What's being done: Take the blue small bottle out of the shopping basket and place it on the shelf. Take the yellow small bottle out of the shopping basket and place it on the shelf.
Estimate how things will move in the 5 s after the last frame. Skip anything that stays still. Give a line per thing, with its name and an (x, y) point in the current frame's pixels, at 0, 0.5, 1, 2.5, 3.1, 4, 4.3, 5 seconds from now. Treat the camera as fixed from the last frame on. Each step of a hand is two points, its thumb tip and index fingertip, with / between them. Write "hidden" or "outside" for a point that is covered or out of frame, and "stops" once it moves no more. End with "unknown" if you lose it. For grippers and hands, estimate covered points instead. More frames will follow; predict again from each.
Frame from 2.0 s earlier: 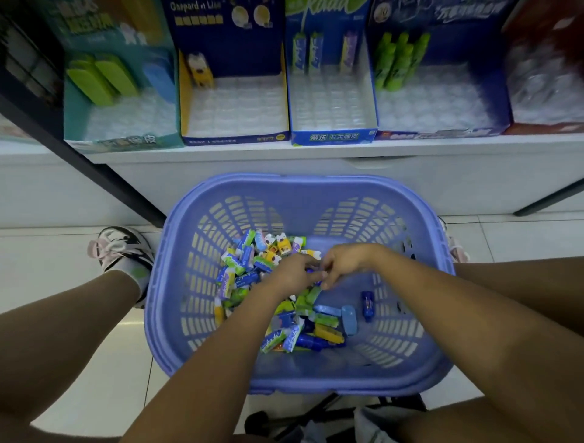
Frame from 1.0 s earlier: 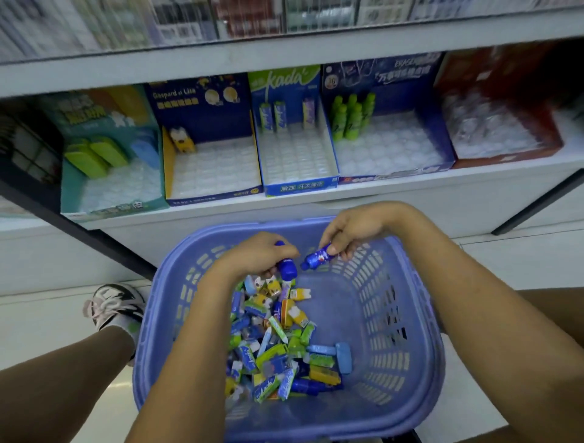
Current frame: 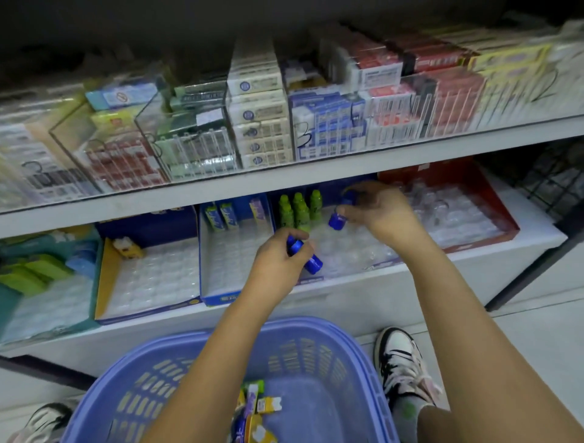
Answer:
small blue bottle: (341, 213) (333, 198) stops
small blue bottle: (306, 256) (314, 261) (314, 254) (347, 198) stops
small yellow bottle with white cartoon top: hidden hidden hidden hidden hidden (272, 390) (259, 387) (149, 237)
small yellow bottle with white cartoon top: hidden hidden hidden hidden hidden hidden (243, 382) (124, 298)
left hand: (311, 238)/(310, 235) (322, 243)/(315, 245) (337, 263)/(316, 236) (334, 273)/(330, 249) outside/(247, 429) (246, 393)/(238, 393) (249, 389)/(239, 398) (127, 300)/(126, 308)
right hand: (339, 211)/(344, 197) (328, 202)/(331, 191) (328, 211)/(334, 194) (343, 204)/(352, 183) (261, 430)/(270, 405) (272, 395)/(272, 396) (261, 389)/(247, 383) (156, 235)/(152, 225)

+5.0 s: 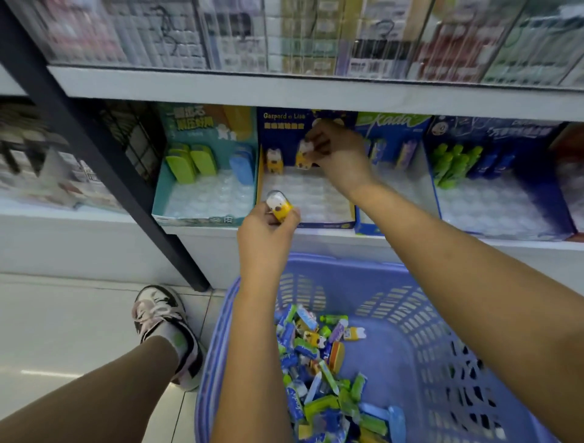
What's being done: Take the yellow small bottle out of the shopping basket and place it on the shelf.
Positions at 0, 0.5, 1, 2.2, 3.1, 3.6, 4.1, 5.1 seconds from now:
small yellow bottle with white cartoon top: (279, 206) (280, 206) (284, 192) (274, 167) stops
small yellow bottle with white cartoon top: (354, 333) (354, 333) (354, 333) (354, 333) (355, 349) (368, 339) (332, 179) (295, 168)
small yellow bottle with white cartoon top: hidden hidden hidden hidden hidden (331, 321) (286, 203) (278, 200)
left hand: (296, 207)/(289, 215) (296, 207)/(292, 220) (297, 193)/(292, 188) (300, 219)/(299, 211) (314, 337)/(316, 322) (331, 324)/(327, 316) (288, 201)/(281, 198) (270, 197)/(269, 189)
right hand: (313, 154)/(310, 144) (300, 158)/(298, 149) (284, 190)/(283, 175) (299, 197)/(296, 167) (359, 350)/(356, 334) (364, 336)/(369, 341) (332, 177)/(333, 161) (274, 195)/(278, 188)

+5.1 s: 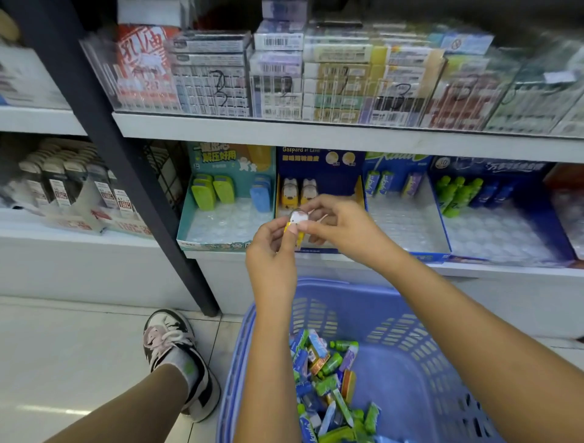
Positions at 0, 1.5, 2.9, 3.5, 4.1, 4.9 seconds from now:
small yellow bottle with white cartoon top: (297, 227) (290, 204) stops
flat yellow-orange case: hidden hidden hidden (330, 363) (364, 306) (327, 262)
small yellow bottle with white cartoon top: hidden hidden hidden hidden (333, 305) (300, 236)
left hand: (291, 224)/(290, 217) (314, 268)/(313, 273) (305, 336)/(305, 342) (321, 349)/(313, 352) (330, 301)/(336, 310) (296, 243)/(313, 245)
right hand: (296, 222)/(297, 216) (324, 265)/(326, 267) (322, 371)/(325, 367) (332, 364)/(329, 364) (372, 309)/(355, 297) (325, 263)/(316, 233)

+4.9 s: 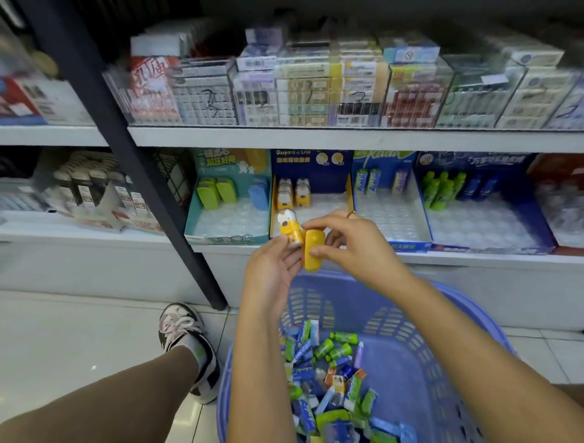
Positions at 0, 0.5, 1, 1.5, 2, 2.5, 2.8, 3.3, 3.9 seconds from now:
flat yellow-orange case: (313, 249) (242, 181) (245, 189) stops
small yellow bottle with white cartoon top: (290, 227) (216, 238) (217, 236) (231, 231) (285, 203) (283, 209) stops
left hand: (285, 233)/(300, 235) (218, 246)/(224, 239) (219, 245)/(226, 238) (229, 239)/(229, 231) (277, 232)/(274, 216) (303, 246)/(296, 228) (304, 246)/(298, 227) (326, 310)/(328, 321) (275, 412)/(277, 414)
right hand: (311, 250)/(302, 223) (244, 180)/(242, 168) (246, 178)/(249, 175) (236, 182)/(247, 174) (287, 202)/(287, 191) (285, 204)/(284, 197) (285, 205)/(282, 195) (349, 339)/(344, 330) (350, 395)/(343, 385)

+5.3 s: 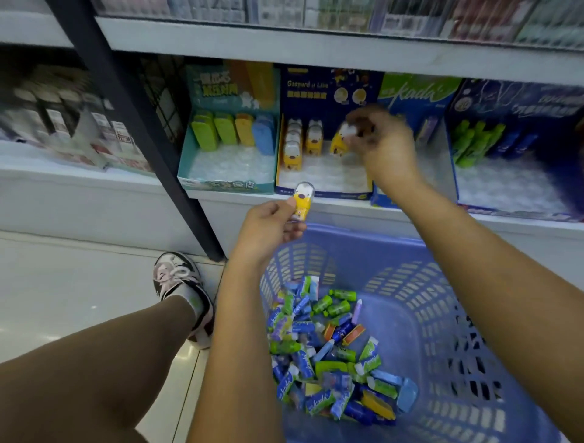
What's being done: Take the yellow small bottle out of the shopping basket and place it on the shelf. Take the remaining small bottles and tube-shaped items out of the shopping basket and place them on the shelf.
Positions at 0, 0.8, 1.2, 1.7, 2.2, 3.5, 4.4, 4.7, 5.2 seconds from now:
small yellow bottle with white cartoon top: (342, 139) (313, 147) (314, 145) (314, 145) (314, 145) (314, 145) hidden hidden hidden
small yellow bottle with white cartoon top: (302, 201) (301, 180) (321, 145) (312, 157) stops
small green bottle: hidden hidden hidden hidden hidden (355, 312) (472, 213) (523, 153) (494, 151)
small green bottle: hidden hidden hidden hidden hidden (339, 303) (440, 209) (442, 207) (431, 201)
left hand: (294, 201)/(299, 212) (294, 186)/(295, 179) (317, 195)/(311, 171) (318, 202)/(311, 176) (328, 214)/(333, 208) (340, 305)/(337, 306) (461, 214)/(449, 224) (454, 180)/(465, 199) (431, 197)/(447, 194)
right hand: (347, 138)/(347, 121) (308, 143)/(306, 132) (327, 143)/(330, 127) (315, 150)/(311, 140) (330, 193)/(326, 170) (364, 309)/(362, 311) (470, 206)/(465, 200) (522, 151)/(532, 136) (498, 152)/(499, 141)

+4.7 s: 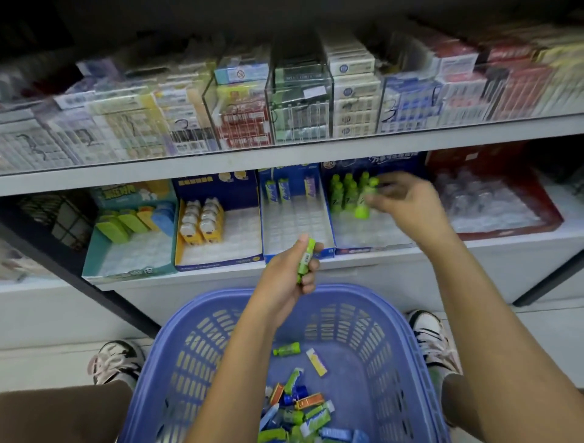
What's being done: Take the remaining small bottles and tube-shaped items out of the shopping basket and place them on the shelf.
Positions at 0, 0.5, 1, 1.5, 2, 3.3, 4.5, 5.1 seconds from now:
small green bottle: (306, 259) (309, 251) (320, 242) (304, 234) (346, 198) (339, 208) stops
small blue bottle: hidden hidden hidden hidden hidden (289, 400) (309, 374) (370, 244)
small blue bottle: outside outside outside outside outside outside outside (326, 303)
left hand: (308, 235)/(326, 248) (308, 248)/(321, 243) (323, 245)/(318, 233) (312, 225)/(299, 222) (327, 260)/(315, 228) (255, 384)/(255, 380) outside (323, 300)/(327, 311)
right hand: (364, 198)/(371, 184) (368, 195)/(368, 185) (366, 197)/(369, 174) (307, 221)/(299, 215) (345, 195)/(346, 186) (289, 366)/(304, 362) (308, 371)/(301, 364) (368, 241)/(368, 228)

